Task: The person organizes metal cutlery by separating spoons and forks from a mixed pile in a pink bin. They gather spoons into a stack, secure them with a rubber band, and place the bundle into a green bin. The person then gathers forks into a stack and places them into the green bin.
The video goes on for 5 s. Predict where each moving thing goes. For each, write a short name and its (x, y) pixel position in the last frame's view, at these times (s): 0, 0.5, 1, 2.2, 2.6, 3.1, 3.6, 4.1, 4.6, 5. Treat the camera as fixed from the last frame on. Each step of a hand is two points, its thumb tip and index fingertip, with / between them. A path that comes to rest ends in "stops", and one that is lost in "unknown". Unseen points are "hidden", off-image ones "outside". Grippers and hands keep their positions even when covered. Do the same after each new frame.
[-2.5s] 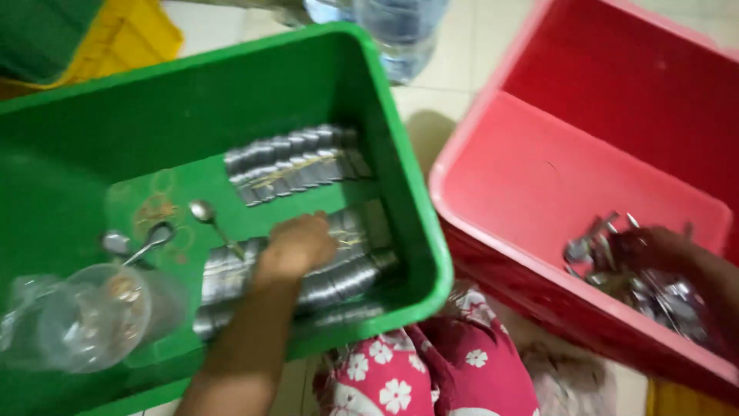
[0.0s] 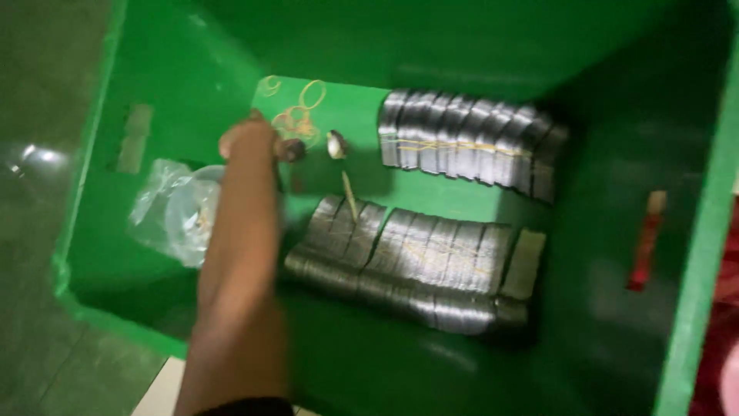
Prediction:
stack of steel soup spoons: (285, 153) (281, 155) hidden outside outside outside outside outside outside outside
left hand: (282, 158)/(249, 126) (268, 147)/(258, 144) outside outside outside outside outside outside outside outside

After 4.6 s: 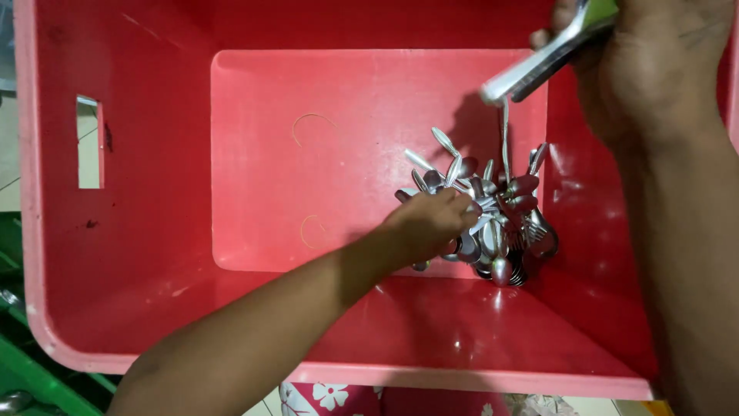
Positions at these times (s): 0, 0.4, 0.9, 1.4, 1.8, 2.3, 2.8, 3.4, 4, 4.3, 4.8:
stack of steel soup spoons: (557, 49) (549, 103) (512, 84) (529, 63) (502, 81) (512, 73) (565, 70) (562, 107) (536, 64) (515, 75) (521, 74)
pair of steel soup spoons: hidden hidden (452, 113) (447, 94) (462, 118) hidden hidden hidden hidden hidden hidden
few steel soup spoons: hidden hidden (412, 244) (412, 244) (412, 244) (412, 244) (426, 247) (434, 247) (452, 125) (439, 114) (482, 100)
left hand: (446, 228)/(469, 214) (450, 195)/(450, 197) (442, 81)/(424, 95) (429, 57)/(409, 73) (443, 54)/(470, 78) (434, 109)/(425, 2) (432, 247)/(451, 227) (427, 244)/(437, 224) (450, 106)/(442, 122) (431, 47)/(459, 53) (458, 73)/(459, 52)
right hand: outside outside/(550, 13) (457, 100)/(467, 71) (517, 42)/(497, 17) (464, 111)/(461, 70) (482, 70)/(464, 42) outside (557, 13)/(553, 10) (481, 81)/(491, 49) (506, 46)/(491, 33) (479, 90)/(481, 62)

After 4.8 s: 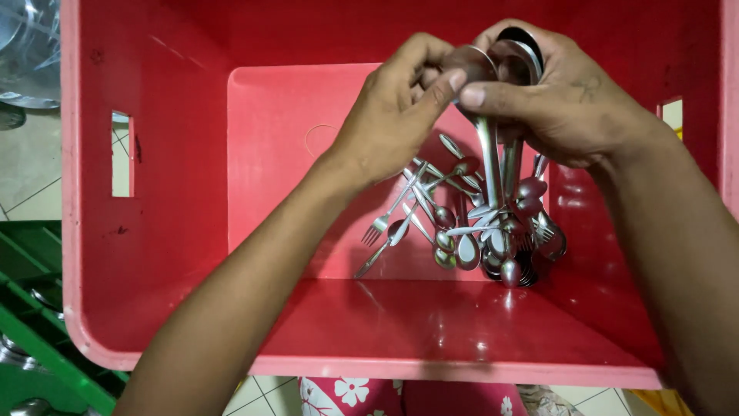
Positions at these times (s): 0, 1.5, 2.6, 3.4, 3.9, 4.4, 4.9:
stack of steel soup spoons: (514, 81) (570, 51) (571, 61) (587, 86) (595, 64) (553, 77) (579, 98)
steel soup spoon: (466, 246) (508, 51) hidden hidden hidden hidden hidden
left hand: (455, 80)/(455, 62) (465, 106)/(454, 110) (460, 131)/(467, 146) (515, 221)/(529, 214) (508, 174)/(502, 184) (525, 101)/(508, 104) (507, 248)/(518, 246)
right hand: (475, 96)/(476, 71) (547, 9)/outside outside (543, 3)/(528, 31) (562, 28)/(560, 17) (518, 77)/(515, 48) (594, 4)/(573, 30)

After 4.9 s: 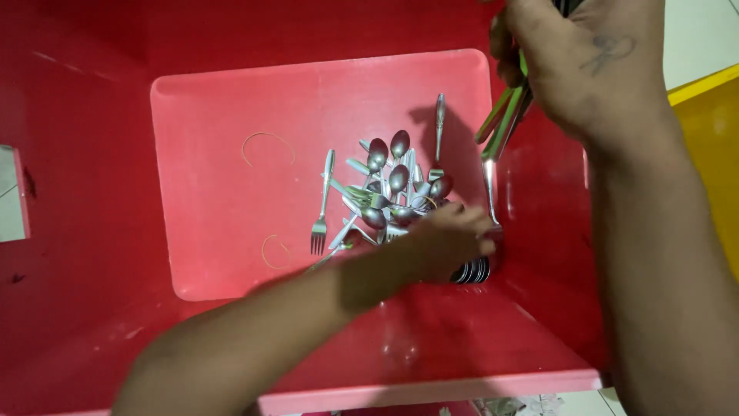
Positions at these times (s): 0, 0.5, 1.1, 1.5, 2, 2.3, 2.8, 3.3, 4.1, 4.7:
stack of steel soup spoons: (514, 98) (505, 101) (516, 97) (551, 21) (413, 115) (391, 110) (401, 94) (403, 83) (403, 92) (420, 83)
bunch of nested steel spoons: (471, 268) (455, 259) (454, 192) (241, 150) (185, 190) (235, 175) (245, 155) (217, 138) (242, 130) (226, 123)
left hand: (467, 248)/(477, 245) (469, 238)/(490, 228) (466, 203)/(453, 189) (273, 50)/(314, 95) (262, 44)/(330, 109) (326, 73)/(348, 98) (332, 73)/(350, 94) (316, 73)/(324, 89) (338, 86)/(329, 95) (306, 85)/(327, 70)
right hand: outside/(501, 28) (487, 15)/(463, 13) outside outside (350, 109)/(364, 65) (320, 109)/(342, 64) (344, 84)/(355, 42) (383, 48)/(381, 6) (371, 39)/(377, 2) (404, 28)/outside

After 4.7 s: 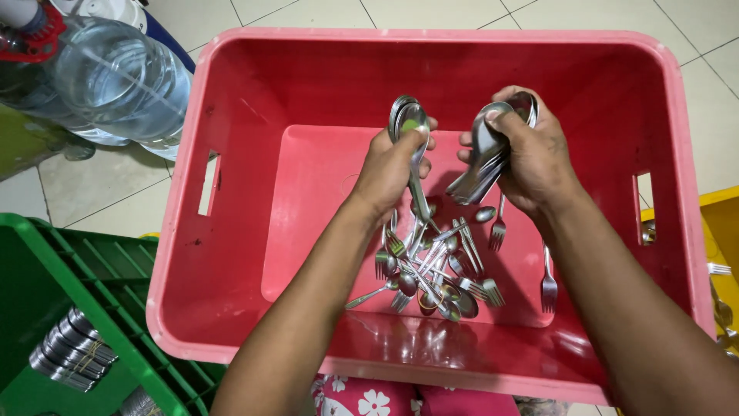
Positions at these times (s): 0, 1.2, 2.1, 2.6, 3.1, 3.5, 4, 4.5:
stack of steel soup spoons: (494, 144) (521, 133) (494, 140) (495, 147) (486, 155) (524, 128) (498, 155) (484, 162)
bunch of nested steel spoons: (411, 144) (418, 151) (423, 154) (424, 146) (431, 159) (420, 149) (426, 144) (430, 161)
left hand: (423, 136)/(433, 129) (432, 135)/(440, 142) (431, 132)/(451, 141) (445, 136)/(439, 152) (436, 124)/(460, 145) (421, 123)/(442, 131) (445, 130)/(448, 127) (450, 130)/(451, 162)
right hand: (490, 113)/(499, 96) (542, 96)/(540, 87) (501, 111)/(511, 96) (471, 132)/(483, 101) (463, 138)/(469, 118) (526, 89)/(529, 74) (485, 123)/(488, 100) (472, 142)/(473, 126)

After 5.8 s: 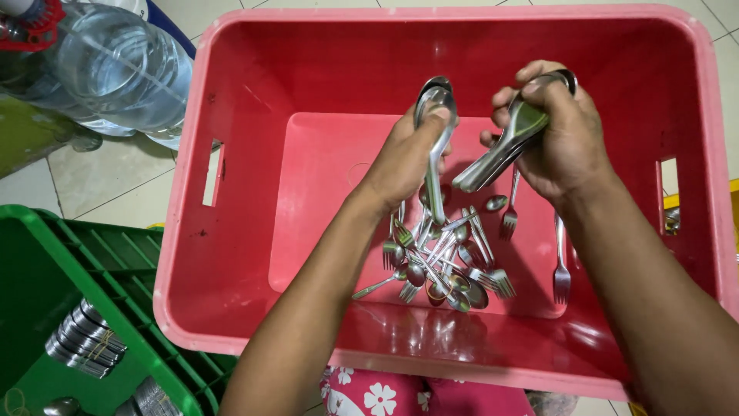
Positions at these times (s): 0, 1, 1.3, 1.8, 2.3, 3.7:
stack of steel soup spoons: (517, 129) (515, 131) (492, 143) (489, 138) (505, 138) (493, 147)
left hand: (439, 115)/(454, 122) (434, 115)/(439, 113) (446, 107)/(436, 99) (433, 112)/(459, 116) (468, 132)/(459, 139) (469, 140)/(459, 145)
right hand: (529, 93)/(523, 74) (517, 89)/(526, 76) (473, 109)/(484, 99) (494, 104)/(493, 90) (489, 106)/(495, 93) (477, 120)/(481, 115)

